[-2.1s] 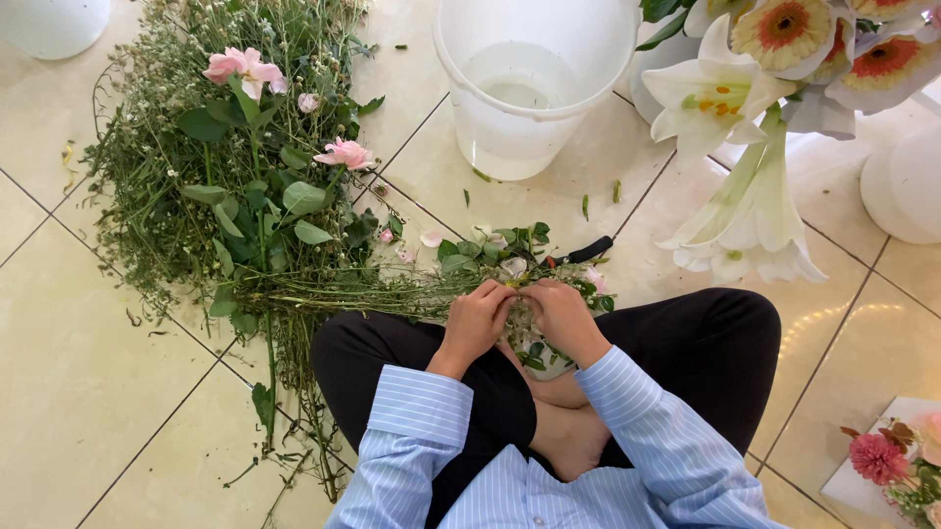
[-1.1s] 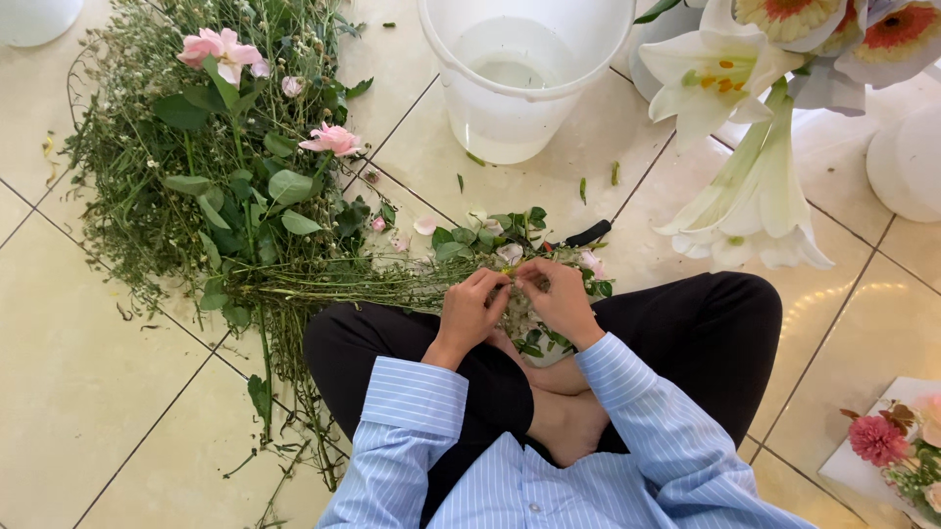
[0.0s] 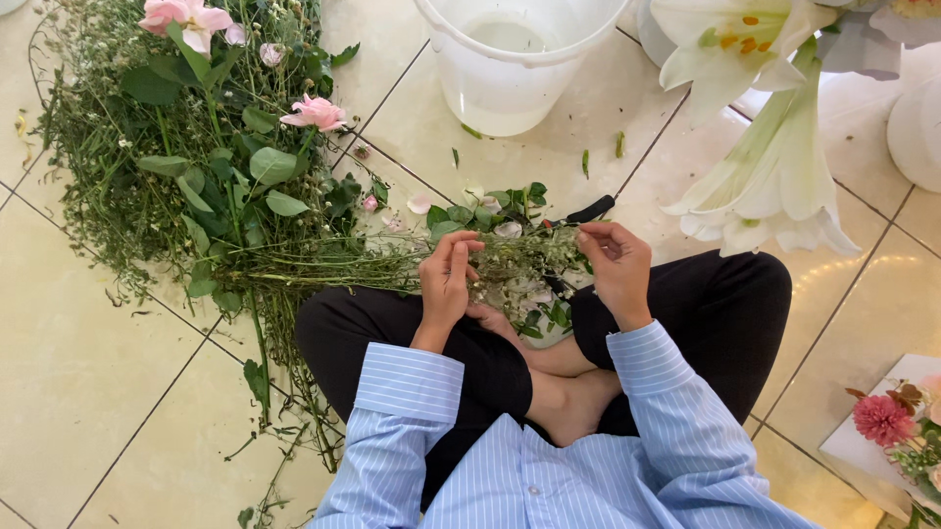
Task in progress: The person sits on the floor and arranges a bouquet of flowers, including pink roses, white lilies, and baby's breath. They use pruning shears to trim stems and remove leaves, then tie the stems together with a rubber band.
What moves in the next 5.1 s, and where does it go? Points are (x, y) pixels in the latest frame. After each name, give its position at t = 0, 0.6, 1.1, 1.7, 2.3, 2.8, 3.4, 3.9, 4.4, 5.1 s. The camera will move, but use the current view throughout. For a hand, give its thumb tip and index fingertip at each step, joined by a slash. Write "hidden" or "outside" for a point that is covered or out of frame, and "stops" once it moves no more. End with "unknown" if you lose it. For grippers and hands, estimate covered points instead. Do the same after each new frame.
bunch of baby's breath stems: (415, 266) (422, 270) (484, 257) (459, 272) (456, 285) (462, 298) (460, 283) (467, 265) (446, 210) (432, 199)
left hand: (455, 243)/(477, 238) (494, 261)/(494, 269) (444, 246)/(477, 228) (511, 280)/(530, 258) (560, 299)/(557, 263) (582, 281)/(590, 280) (566, 265)/(569, 269) (564, 242)/(575, 234) (576, 154)/(574, 165) (553, 171)/(553, 180)
right hand: (578, 236)/(580, 228) (554, 280)/(549, 279) (598, 248)/(589, 255) (610, 273)/(607, 273) (610, 288)/(616, 276) (698, 351)/(692, 317) outside/(742, 456) (689, 523)/(634, 452) (665, 430)/(646, 379) (473, 409)/(469, 360)

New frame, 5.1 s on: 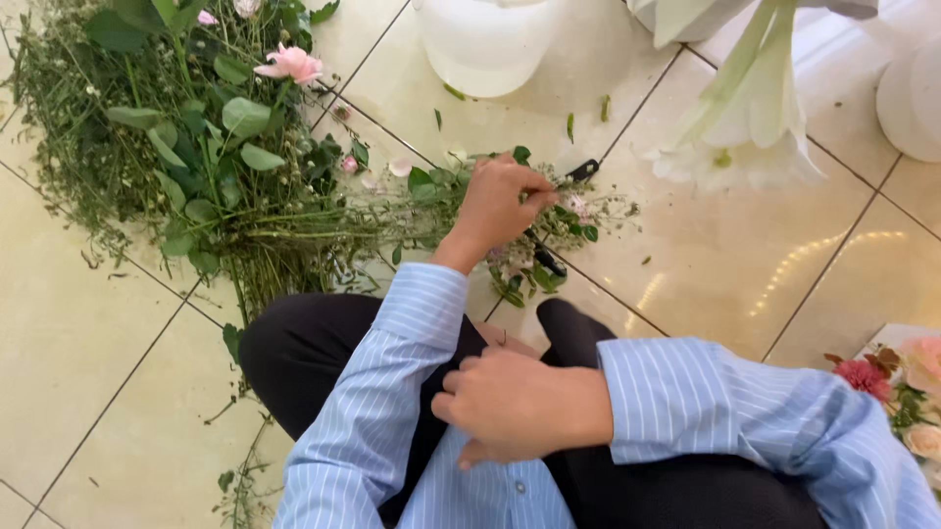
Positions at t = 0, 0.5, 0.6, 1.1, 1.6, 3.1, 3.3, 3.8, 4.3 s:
bunch of baby's breath stems: (419, 219) (434, 249) (433, 249) (441, 250) stops
bunch of white lilies and gerberas: (747, 62) (747, 62) (747, 62) (747, 62) (747, 62) (747, 62) (747, 62) (908, 160) (936, 183)
left hand: (556, 193)/(555, 202) (557, 252)/(557, 248) (558, 258)/(557, 258) (553, 282)/(549, 284) (558, 281)/(556, 283) (548, 264)/(549, 264) stops
right hand: (465, 470)/(460, 411) (553, 317)/(554, 289) (576, 284)/(585, 261) (564, 282)/(560, 275) (570, 278)/(574, 271) (571, 261)/(579, 251) (576, 185)/(641, 102) (764, 63)/(934, 51) (857, 101)/outside

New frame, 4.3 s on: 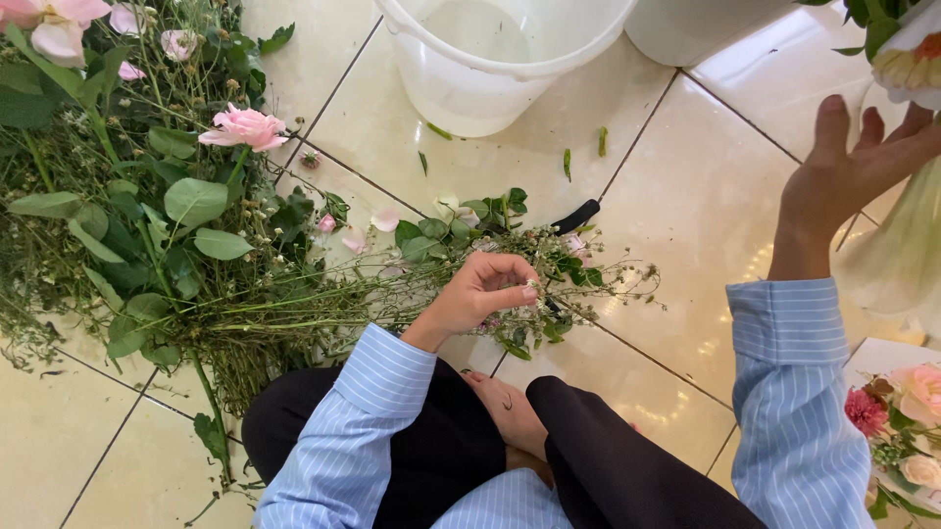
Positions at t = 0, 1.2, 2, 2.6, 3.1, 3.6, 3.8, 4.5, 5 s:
bunch of white lilies and gerberas: (915, 184) (879, 226) stops
left hand: (537, 293)/(537, 295) (532, 273)/(536, 269) (543, 295)/(546, 287) (541, 300)/(543, 298) (537, 309)/(537, 312) (536, 300)/(542, 301) (539, 291)/(541, 288) (540, 283)/(546, 278) (537, 286)/(539, 288)
right hand: (834, 106)/(940, 90) (545, 269)/(545, 270) (561, 267)/(563, 264) (541, 287)/(538, 290) (545, 295)/(549, 311) (586, 270)/(588, 289) (601, 244)/(587, 268) (551, 273)/(546, 278) (542, 281)/(546, 289)

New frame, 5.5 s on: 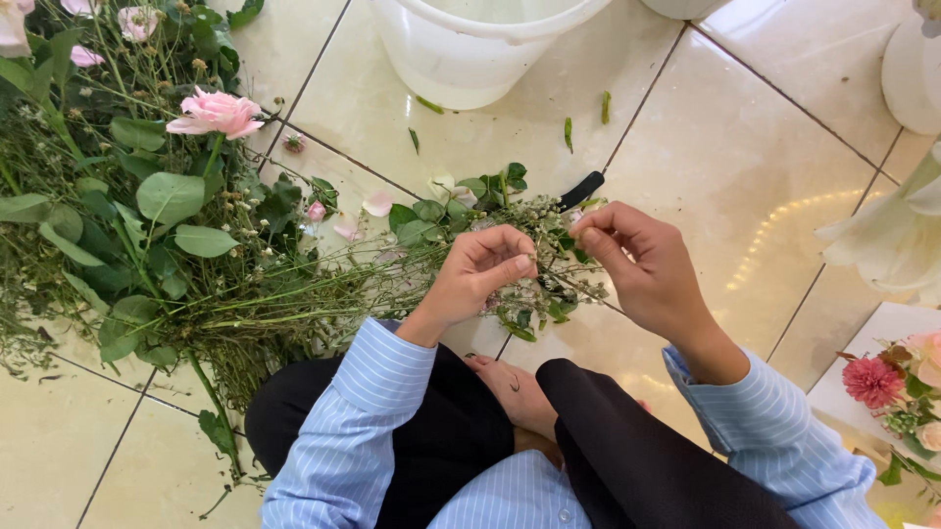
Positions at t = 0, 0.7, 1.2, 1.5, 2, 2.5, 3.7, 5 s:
left hand: (534, 261)/(539, 259) (550, 286)/(548, 267) (554, 277)/(562, 278) (552, 272)/(558, 272) (545, 278)/(558, 279) (528, 250)/(535, 250) (532, 277)/(544, 250) (528, 266)/(531, 269)
right hand: (583, 231)/(576, 239) (554, 273)/(553, 276) (555, 272)/(558, 274) (554, 280)/(567, 277) (553, 302)/(558, 302) (605, 227)/(568, 229) (548, 274)/(542, 269) (561, 296)/(562, 306)

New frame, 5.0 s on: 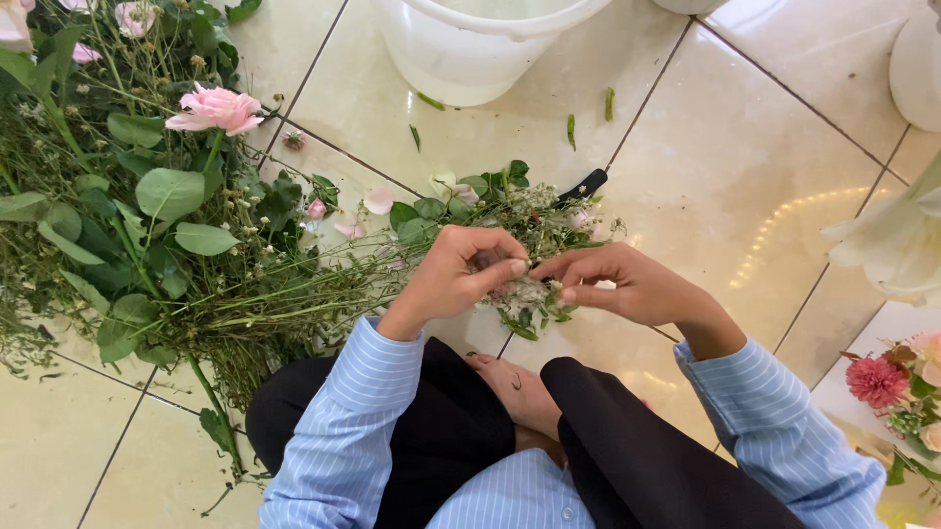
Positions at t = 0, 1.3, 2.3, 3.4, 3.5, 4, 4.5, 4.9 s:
left hand: (527, 267)/(530, 270) (533, 276)/(536, 276) (542, 285)/(543, 294) (542, 291)/(540, 296) (545, 290)/(543, 298) (529, 311)/(524, 315) (538, 303)/(536, 303) (538, 292)/(540, 291)
right hand: (560, 296)/(561, 307) (551, 279)/(554, 259) (566, 275)/(577, 266) (548, 281)/(547, 295) (547, 284)/(552, 298) (564, 294)/(568, 298) (544, 293)/(538, 270) (535, 274)/(536, 275)

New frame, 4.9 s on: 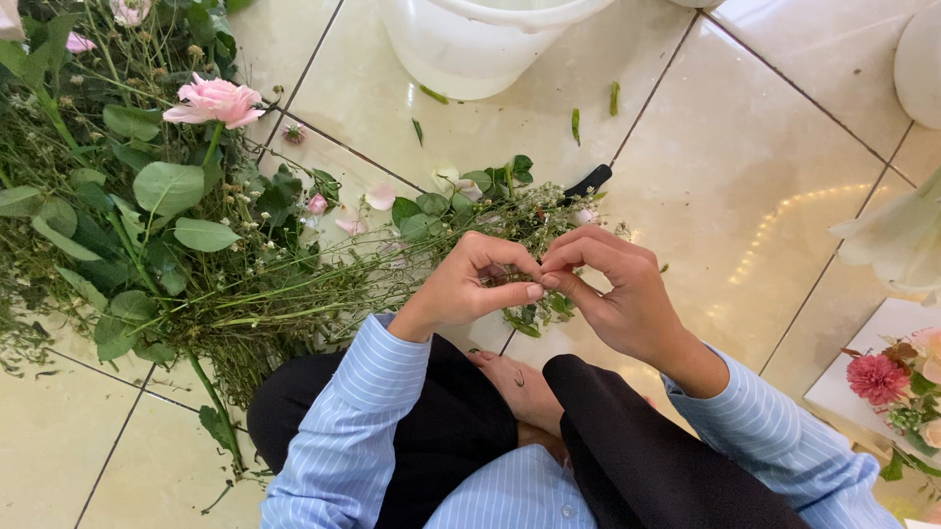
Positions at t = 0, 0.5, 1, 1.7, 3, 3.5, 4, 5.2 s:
left hand: (544, 288)/(546, 288) (542, 281)/(544, 280) (534, 268)/(540, 271) (530, 246)/(533, 242) (537, 275)/(544, 273) (528, 260)/(530, 267) (533, 253)/(533, 277) (516, 280)/(524, 243)
right hand: (542, 271)/(542, 271) (543, 275)/(554, 280) (560, 262)/(561, 287) (546, 275)/(545, 267) (593, 267)/(610, 254) (567, 266)/(565, 257) (545, 267)/(548, 263) (560, 252)/(553, 250)

